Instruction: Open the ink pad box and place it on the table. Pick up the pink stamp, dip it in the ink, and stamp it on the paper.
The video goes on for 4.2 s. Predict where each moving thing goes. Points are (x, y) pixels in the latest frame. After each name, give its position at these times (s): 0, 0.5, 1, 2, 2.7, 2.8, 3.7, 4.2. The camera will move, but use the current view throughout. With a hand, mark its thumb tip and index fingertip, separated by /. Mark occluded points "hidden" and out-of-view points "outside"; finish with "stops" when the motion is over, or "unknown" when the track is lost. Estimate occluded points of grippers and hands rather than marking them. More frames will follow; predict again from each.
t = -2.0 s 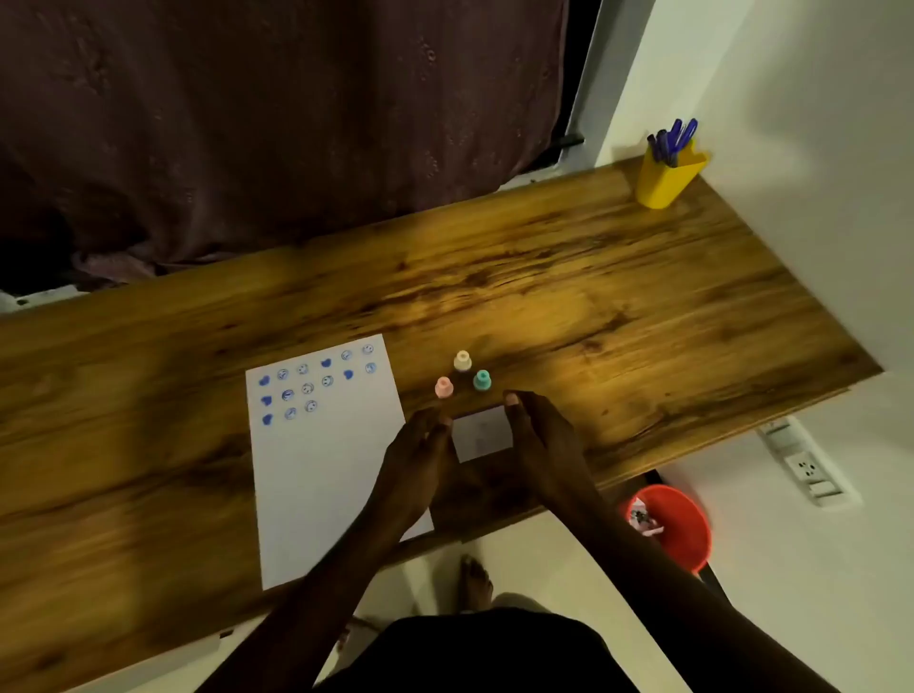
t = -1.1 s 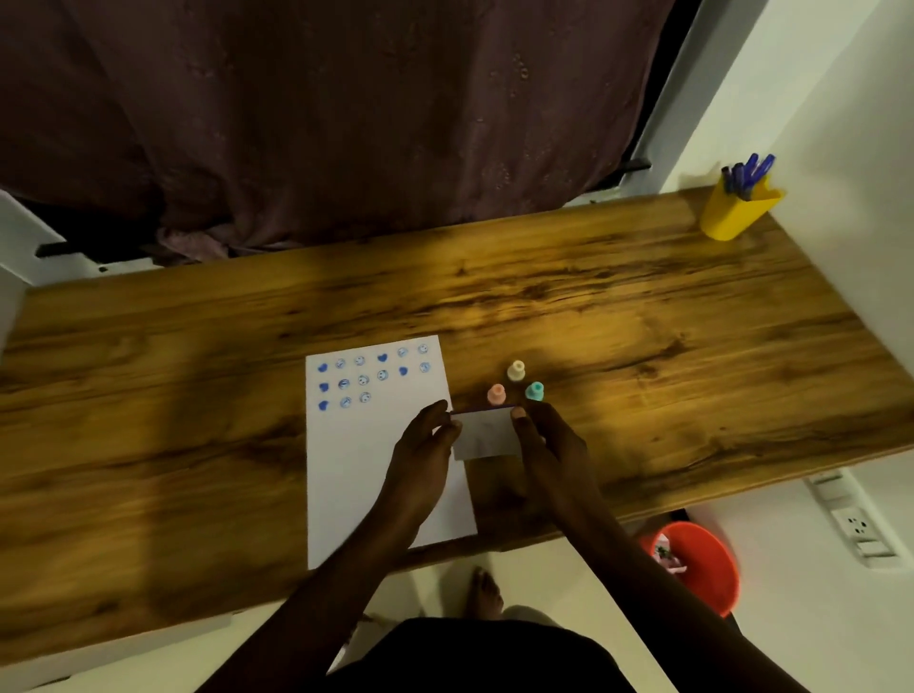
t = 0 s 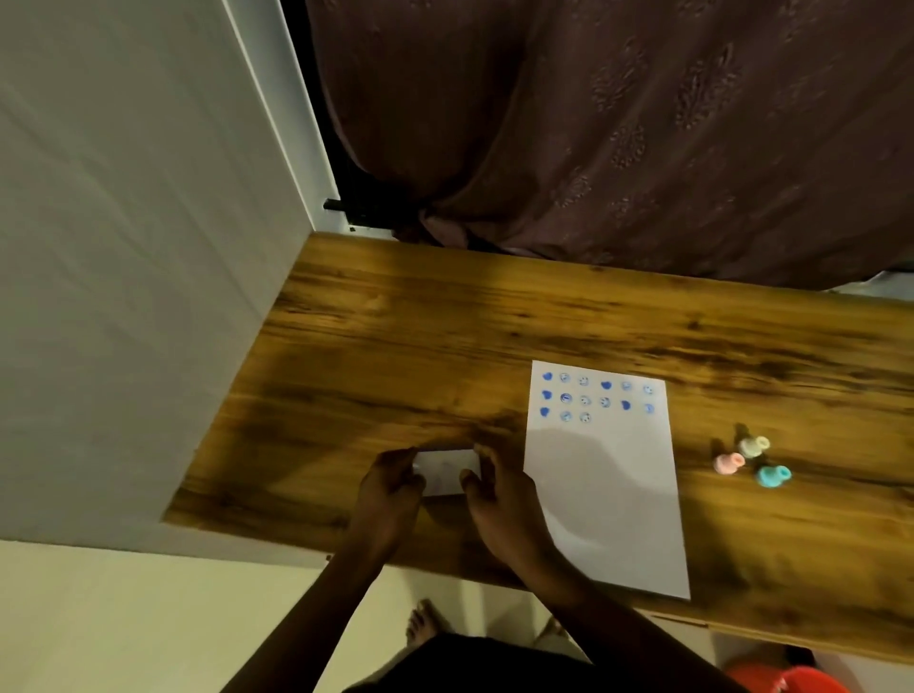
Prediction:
ink pad box: (446, 472) (456, 473) (458, 470) (447, 452) (449, 455) (443, 449) stops
pink stamp: (728, 463) (728, 463) (728, 463) (728, 463) (728, 463) (728, 463) (728, 464) (690, 458)
left hand: (416, 474)/(418, 447) (438, 506)/(450, 462) (443, 485)/(456, 449) (430, 418)/(438, 405) (452, 417)/(460, 400) (470, 420)/(477, 403) (684, 493)/(692, 477) (688, 482)/(678, 444)
right hand: (462, 469)/(476, 438) (480, 493)/(489, 443) (465, 479)/(487, 438) (478, 474)/(484, 459) (495, 478)/(495, 466) (510, 472)/(512, 457) (743, 469)/(749, 450) (717, 456)/(717, 468)

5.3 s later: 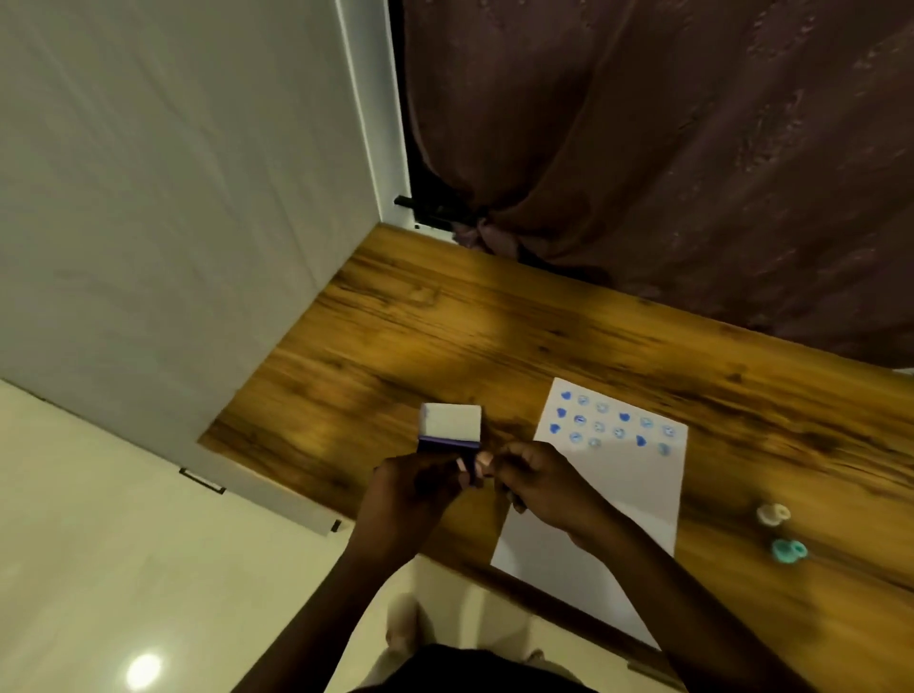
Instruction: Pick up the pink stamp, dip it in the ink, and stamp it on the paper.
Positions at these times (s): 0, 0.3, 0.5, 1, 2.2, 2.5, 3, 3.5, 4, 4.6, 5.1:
pink stamp: (484, 464) (441, 462) (425, 463) (418, 449) (421, 447) (499, 450) (638, 452) (654, 449) (628, 449) (620, 444) (619, 444)
pink stamp cap: (461, 466) (375, 465) (354, 473) (340, 480) (371, 459) (430, 468) (510, 476) (538, 474) (520, 473) (510, 460) (516, 461)
left hand: (460, 479)/(460, 453) (376, 475)/(378, 460) (353, 483)/(354, 467) (338, 492)/(340, 473) (374, 468)/(377, 458) (431, 484)/(436, 455) (504, 498)/(507, 481) (537, 499)/(550, 478) (519, 495)/(528, 460) (510, 482)/(513, 453) (519, 486)/(523, 453)
right hand: (482, 454)/(480, 465) (433, 465)/(448, 456) (421, 458)/(434, 448) (416, 448)/(428, 439) (418, 448)/(432, 439) (494, 449)/(503, 450) (635, 446)/(639, 448) (648, 443)/(652, 443) (626, 443)/(630, 438) (615, 441)/(623, 432) (607, 446)/(621, 438)

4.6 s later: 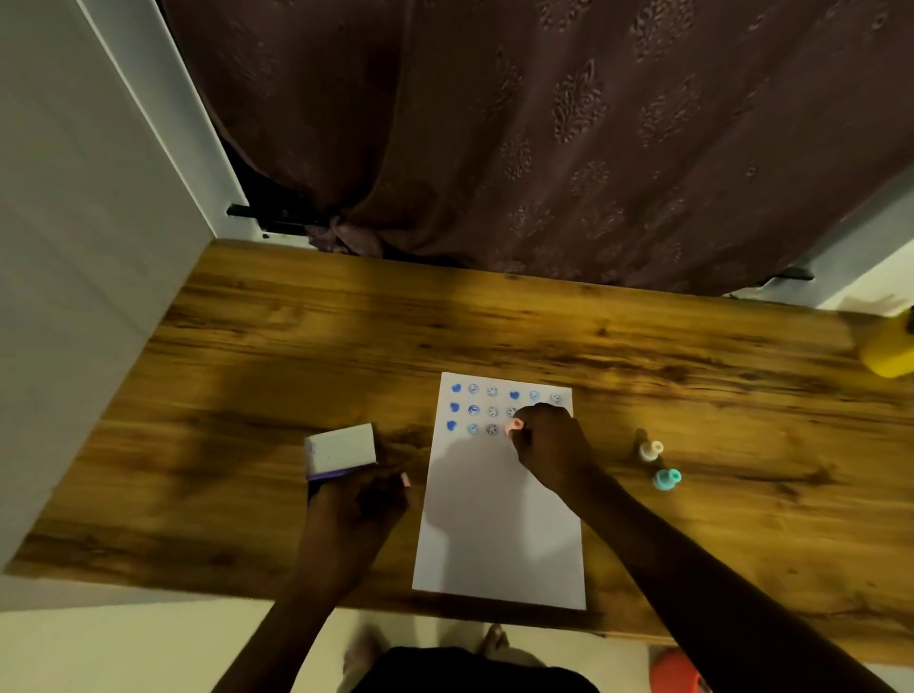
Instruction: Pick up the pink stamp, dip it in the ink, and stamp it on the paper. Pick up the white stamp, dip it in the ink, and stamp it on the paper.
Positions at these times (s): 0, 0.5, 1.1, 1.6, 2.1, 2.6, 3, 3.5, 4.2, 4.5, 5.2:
pink stamp: (514, 426) (514, 426) (541, 420) (549, 503) (585, 518) (694, 430) (690, 423) stops
white stamp: (650, 450) (650, 450) (650, 450) (650, 450) (650, 450) (650, 450) (650, 450) (650, 450) (583, 436) (494, 465) (347, 491)
pink stamp cap: (406, 480) (411, 480) (452, 487) (533, 502) (586, 523) hidden hidden hidden hidden hidden hidden
left hand: (412, 502)/(407, 473) (421, 503)/(415, 471) (461, 503)/(459, 485) (534, 525)/(539, 479) (587, 540)/(601, 498) (597, 519)/(608, 501) (592, 518)/(597, 497) (589, 510)/(596, 491) (541, 488)/(537, 456) (485, 483)/(483, 452) (317, 512)/(321, 485)
right hand: (510, 423)/(516, 411) (504, 430)/(516, 417) (542, 420)/(539, 420) (555, 511)/(546, 496) (593, 513)/(587, 525) (698, 429)/(697, 433) (697, 422)/(691, 419) (658, 440)/(668, 422) (589, 424)/(591, 436) (496, 447)/(499, 459) (344, 499)/(336, 477)

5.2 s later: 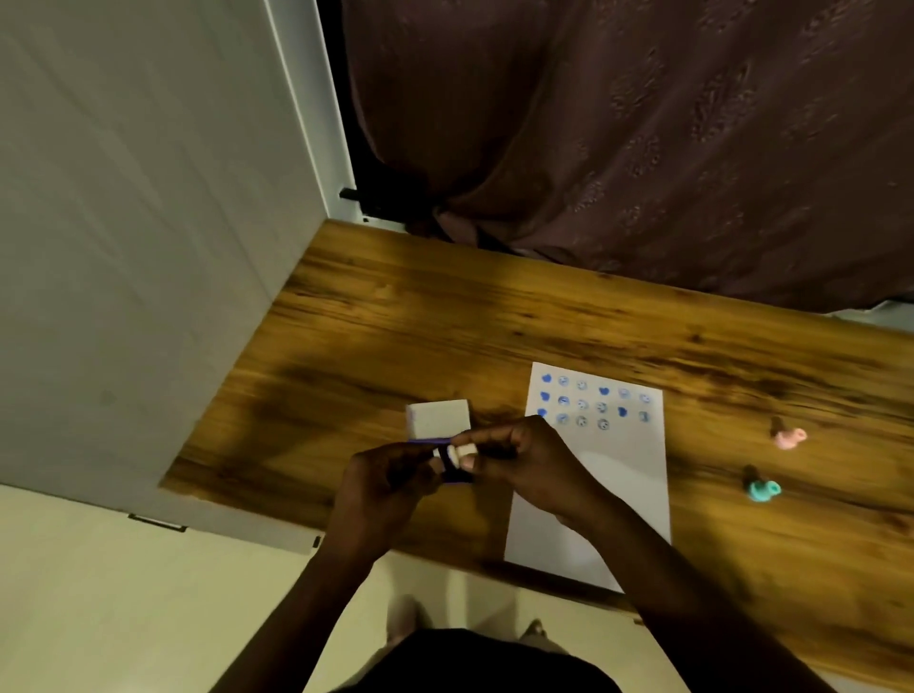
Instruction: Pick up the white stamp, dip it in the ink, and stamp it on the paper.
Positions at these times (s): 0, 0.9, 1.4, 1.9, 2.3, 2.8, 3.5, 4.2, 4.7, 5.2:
white stamp: (461, 453) (457, 466) (456, 466) (492, 434) (630, 432) (629, 426) (621, 426) (674, 426) (694, 477) (752, 494)
white stamp cap: (437, 454) (395, 441) (406, 446) (443, 454) (526, 469) (554, 461) (557, 460) (595, 449) (698, 472) (773, 492)
left hand: (436, 467)/(438, 445) (394, 458)/(398, 441) (406, 454)/(409, 435) (445, 468)/(444, 445) (524, 483)/(531, 459) (557, 472)/(565, 454) (561, 470)/(564, 456) (596, 462)/(600, 442) (684, 485)/(715, 460) (775, 509)/(782, 473)
right hand: (464, 458)/(455, 438) (463, 472)/(461, 460) (470, 470)/(469, 470) (485, 436)/(494, 435) (628, 429)/(634, 426) (631, 423)/(632, 417) (622, 429)/(629, 409) (685, 422)/(676, 426) (710, 486)/(700, 466) (774, 499)/(758, 498)

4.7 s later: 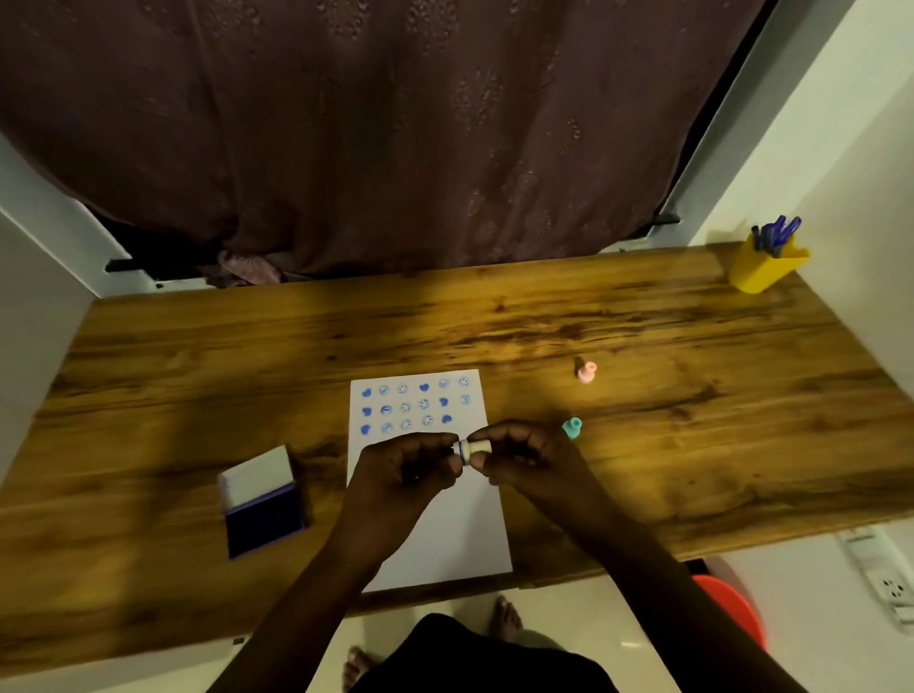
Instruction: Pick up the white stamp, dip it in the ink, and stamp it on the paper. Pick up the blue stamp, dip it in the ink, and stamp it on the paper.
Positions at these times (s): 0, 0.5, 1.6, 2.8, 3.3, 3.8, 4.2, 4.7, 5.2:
white stamp: (476, 449) (529, 445) (610, 370) stops
blue stamp: (573, 427) (573, 427) (573, 427) (399, 452) (291, 482) (243, 525) (248, 532) (234, 523) (444, 418)
white stamp cap: (457, 449) (527, 441) hidden hidden hidden hidden hidden hidden hidden
blue stamp cap: hidden hidden hidden hidden (221, 494) (114, 541) (120, 541) (152, 527) (288, 490)
left hand: (456, 463)/(460, 433) (532, 455)/(529, 421) (540, 441)/(540, 418) (391, 469)/(382, 436) (222, 510)/(230, 495) (116, 553)/(124, 542) (126, 554)/(127, 542) (156, 542)/(160, 528) (291, 501)/(286, 485)
right hand: (480, 455)/(473, 438) (538, 445)/(532, 447) (615, 371)/(614, 348) (397, 439)/(399, 437) (282, 493)/(281, 470) (234, 536)/(238, 509) (251, 541)/(247, 514) (224, 531)/(233, 504) (435, 422)/(444, 418)

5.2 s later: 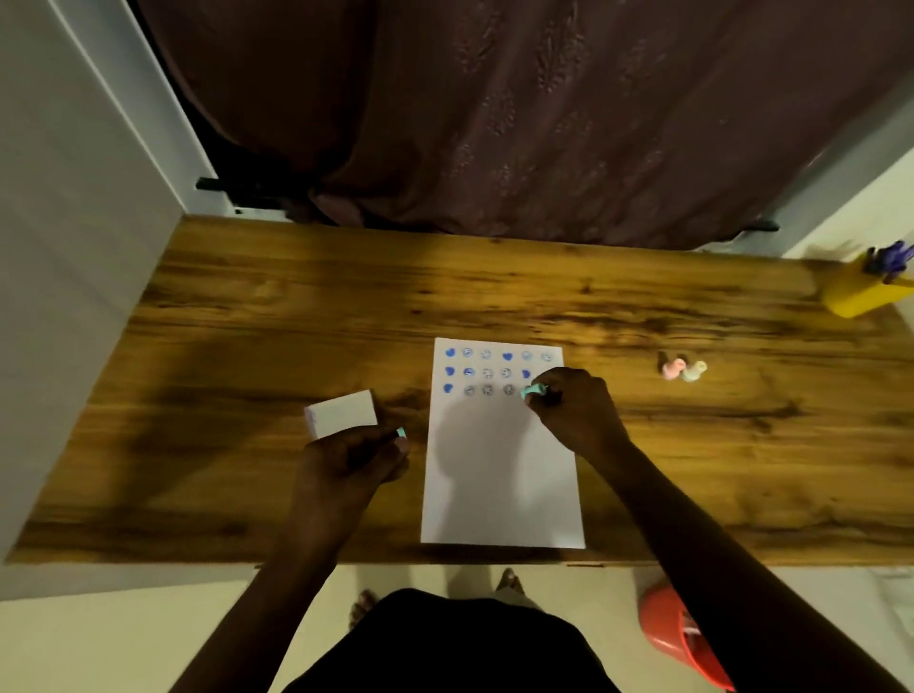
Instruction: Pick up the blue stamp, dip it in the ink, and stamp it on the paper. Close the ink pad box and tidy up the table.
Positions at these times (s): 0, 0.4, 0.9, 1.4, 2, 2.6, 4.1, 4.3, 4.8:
blue stamp: (533, 390) (553, 383) (552, 387) (568, 373) (637, 421) (700, 418) hidden (695, 388) (695, 388)
blue stamp cap: (401, 433) (442, 425) (454, 415) (476, 415) (615, 419) (693, 415) hidden hidden hidden
left hand: (403, 444)/(400, 428) (446, 435)/(440, 423) (458, 425)/(454, 411) (480, 425)/(477, 409) (615, 433)/(620, 400) (690, 425)/(699, 399) (612, 419)/(618, 393) (559, 423)/(562, 397) (382, 445)/(396, 435)
right hand: (530, 392)/(536, 390) (550, 386)/(555, 371) (543, 397)/(551, 378) (559, 377)/(565, 370) (635, 425)/(626, 409) (710, 413)/(692, 421) (681, 377)/(681, 375) (617, 382)/(612, 379) (445, 397)/(446, 398)

